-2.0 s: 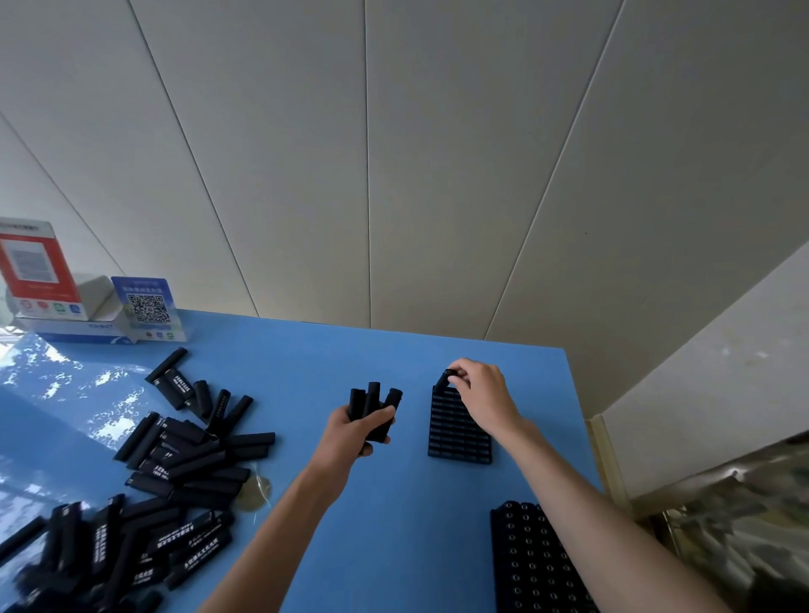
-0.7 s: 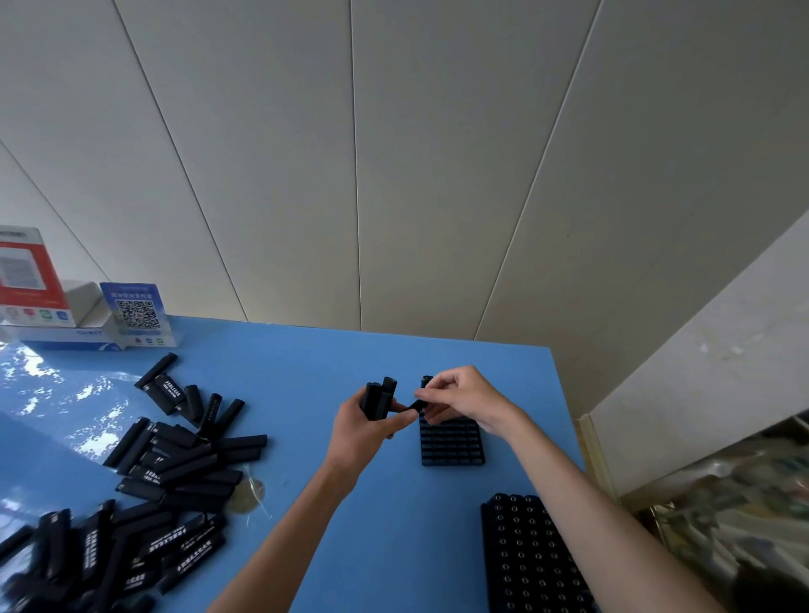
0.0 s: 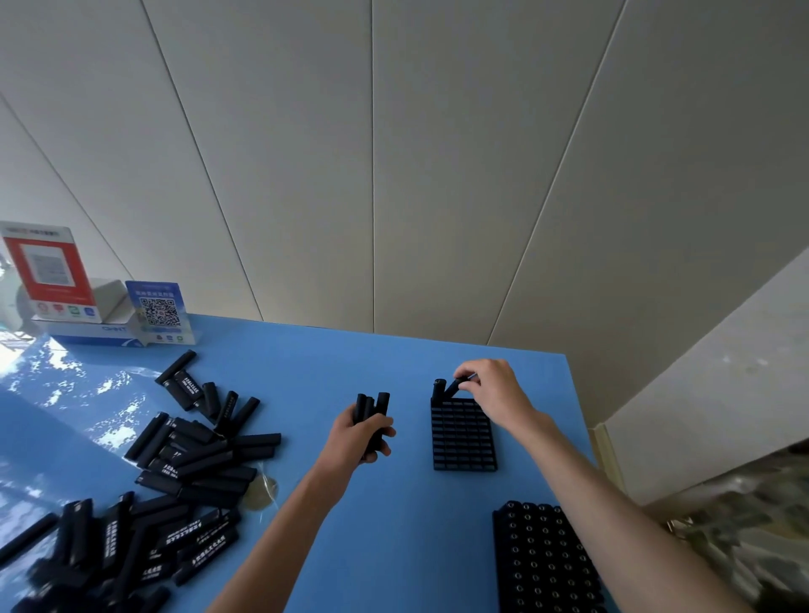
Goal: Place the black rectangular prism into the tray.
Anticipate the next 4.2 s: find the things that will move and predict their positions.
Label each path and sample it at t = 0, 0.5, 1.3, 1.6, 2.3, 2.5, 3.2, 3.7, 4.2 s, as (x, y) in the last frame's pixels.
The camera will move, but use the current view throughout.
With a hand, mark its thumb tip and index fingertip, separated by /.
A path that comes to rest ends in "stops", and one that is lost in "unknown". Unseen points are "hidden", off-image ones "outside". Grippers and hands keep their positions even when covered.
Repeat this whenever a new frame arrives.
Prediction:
black rectangular lighter: (382, 404) (378, 406) (383, 405) (389, 402) (417, 413) (425, 412) (487, 384) (473, 383) (466, 385)
bunch of black lighters: (368, 415) (366, 416) (368, 416) (372, 414) (387, 401) (380, 400) (369, 407) (371, 413) (377, 417)
left hand: (388, 421)/(383, 416) (385, 420)/(379, 417) (386, 423)/(381, 420) (391, 419)/(386, 420) (425, 423)/(404, 409) (416, 412)/(397, 405) (400, 415)/(381, 418) (396, 423)/(385, 417) (387, 415)/(388, 415)
right hand: (464, 386)/(457, 383) (465, 384)/(456, 380) (454, 385)/(448, 380) (452, 382)/(449, 375) (436, 414)/(424, 412) (440, 419)/(434, 412) (484, 397)/(487, 387) (482, 386)/(484, 393) (478, 389)/(481, 397)

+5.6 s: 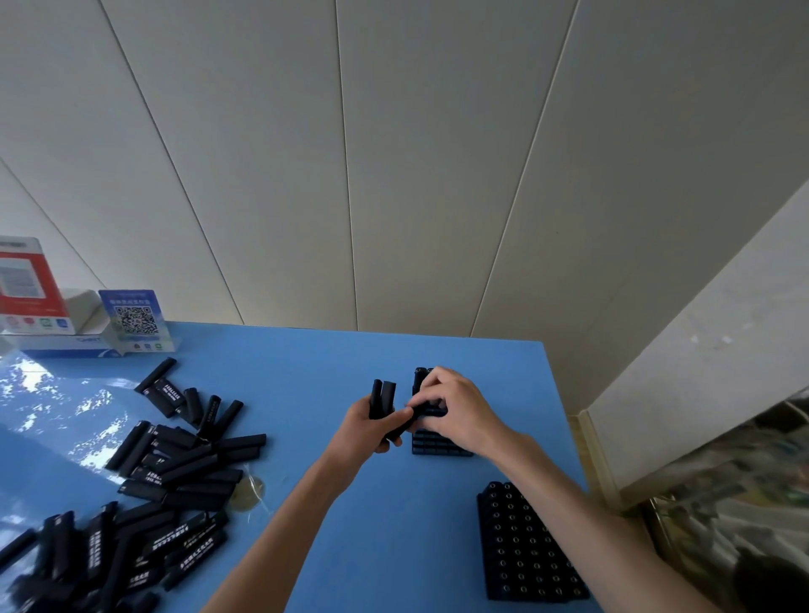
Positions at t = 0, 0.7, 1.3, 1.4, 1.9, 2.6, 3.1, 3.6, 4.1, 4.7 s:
black rectangular lighter: (412, 418) (456, 370) (456, 377) stops
black rectangular lighter: hidden (371, 390) (368, 395) (370, 395) (385, 393) (422, 413) (447, 385) (471, 377) (467, 379) (465, 380)
black rectangular lighter: hidden (360, 392) (358, 397) (360, 397) (371, 398) (399, 407) (385, 404) (370, 399) (370, 398) (381, 398)
left hand: (409, 408)/(397, 416) (381, 395)/(377, 406) (372, 404)/(372, 411) (372, 404)/(375, 410) (380, 408)/(388, 405) (408, 413)/(413, 425) (393, 409)/(403, 410) (368, 395)/(379, 405) (368, 397)/(377, 404) (378, 409)/(377, 401)
right hand: (409, 424)/(405, 407) (460, 384)/(460, 378) (458, 386)/(458, 380) (458, 387)/(457, 380) (459, 387)/(459, 372) (419, 418)/(413, 402) (446, 396)/(446, 388) (472, 383)/(476, 381) (471, 387)/(471, 381) (469, 381)/(471, 368)

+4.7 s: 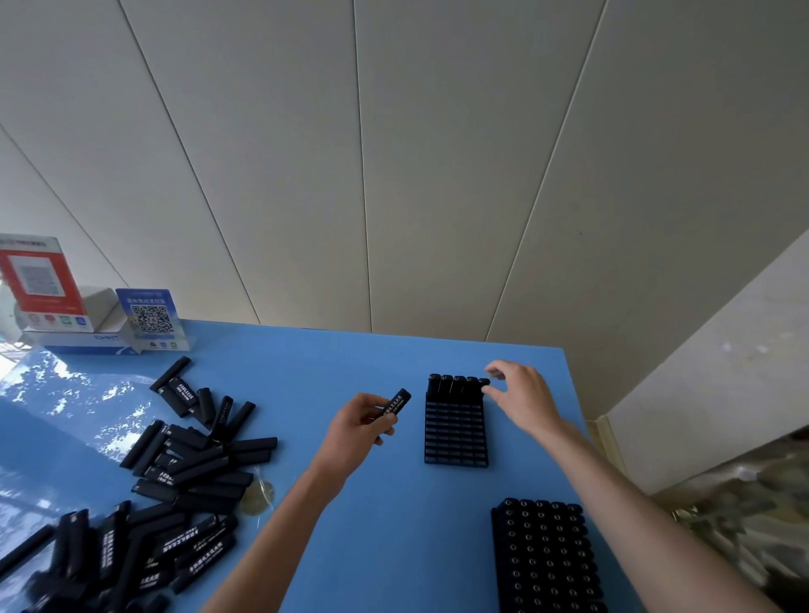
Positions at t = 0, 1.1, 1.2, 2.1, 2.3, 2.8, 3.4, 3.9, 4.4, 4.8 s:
black rectangular lighter: (393, 406) (447, 394) (451, 392) (436, 389) (436, 389) hidden hidden hidden hidden hidden
left hand: (390, 417)/(390, 409) (374, 415)/(377, 396) (367, 413)/(368, 395) (367, 409)/(369, 393) (369, 409)/(370, 393) (358, 428)/(361, 406) (215, 612)/(226, 578) outside outside outside
right hand: (485, 389)/(488, 376) (449, 409)/(452, 403) (450, 404)/(453, 397) (439, 391)/(447, 394) (436, 394)/(448, 395) (418, 409)/(415, 404) (300, 563)/(298, 539) outside outside (63, 567)/(77, 556)

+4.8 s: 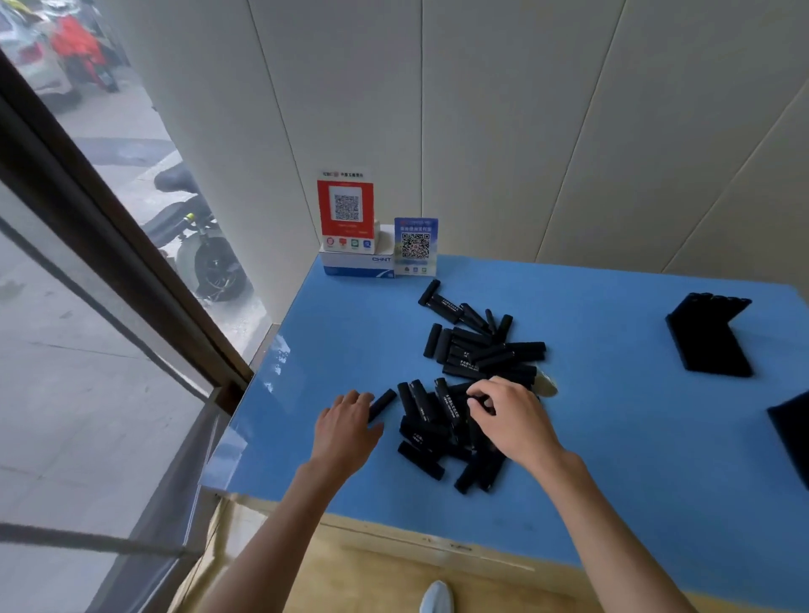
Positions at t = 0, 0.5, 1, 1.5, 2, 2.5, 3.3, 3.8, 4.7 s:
handful of black lighters: hidden hidden (421, 414) (400, 385) (361, 386) (366, 387) (374, 377) (388, 378) (368, 390)
left hand: (381, 416)/(370, 392) (365, 396)/(365, 395) (421, 429)/(434, 395) (398, 386)/(385, 383) (366, 387)/(342, 384) (350, 400)/(370, 377) (382, 393)/(366, 391) (395, 379)/(380, 378) (371, 404)/(354, 398)
right hand: (470, 398)/(468, 395) (484, 398)/(482, 397) (495, 413)/(492, 412) (494, 417)/(491, 417) (498, 427)/(493, 426) stops

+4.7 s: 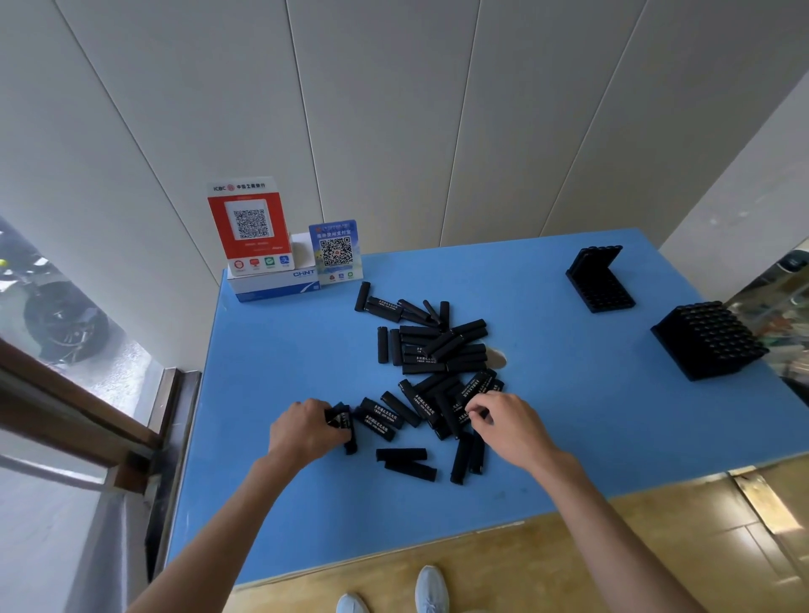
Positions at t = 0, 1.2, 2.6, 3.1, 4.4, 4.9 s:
handful of black lighters: (338, 417) (331, 410) (265, 432) (357, 395) (668, 352) (661, 296)
small bunch of black lighters: hidden (405, 462) (360, 385) (501, 371) (791, 347) (706, 280)
left hand: (345, 431)/(324, 432) (336, 427)/(328, 427) (284, 429)/(277, 430) (375, 388)/(372, 393) (696, 352)/(679, 350) (687, 278)/(675, 290)
right hand: (473, 413)/(468, 413) (427, 441)/(421, 424) (347, 404)/(353, 402) (482, 384)/(491, 385) (763, 343)/(765, 350) (689, 278)/(678, 281)

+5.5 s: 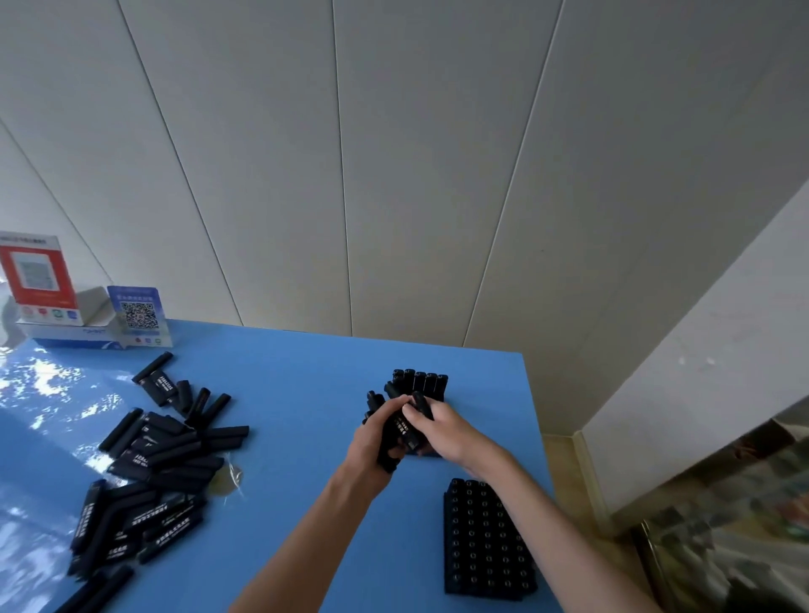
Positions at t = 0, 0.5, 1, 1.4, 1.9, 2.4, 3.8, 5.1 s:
handful of black lighters: (383, 431) (354, 416) (329, 427) (333, 427) (344, 421) (365, 423) (338, 427) (375, 423)
black rectangular lighter: hidden (441, 392) (421, 386) (413, 387) (409, 382) hidden hidden hidden
black rectangular lighter: hidden hidden hidden hidden (355, 391) (386, 403) (426, 385) hidden
black rectangular lighter: hidden hidden hidden hidden hidden hidden (356, 433) (398, 429)
left hand: (413, 400)/(417, 412) (367, 393)/(374, 401) (343, 401)/(348, 409) (349, 405)/(349, 416) (371, 402)/(363, 412) (400, 410)/(379, 417) (357, 413)/(354, 417) (402, 410)/(390, 414)
right hand: (403, 404)/(391, 408) (434, 384)/(441, 395) (424, 388)/(421, 381) (418, 387)/(417, 381) (412, 381)/(413, 376) (390, 390)/(383, 388) (428, 388)/(429, 384) (404, 414)/(398, 402)

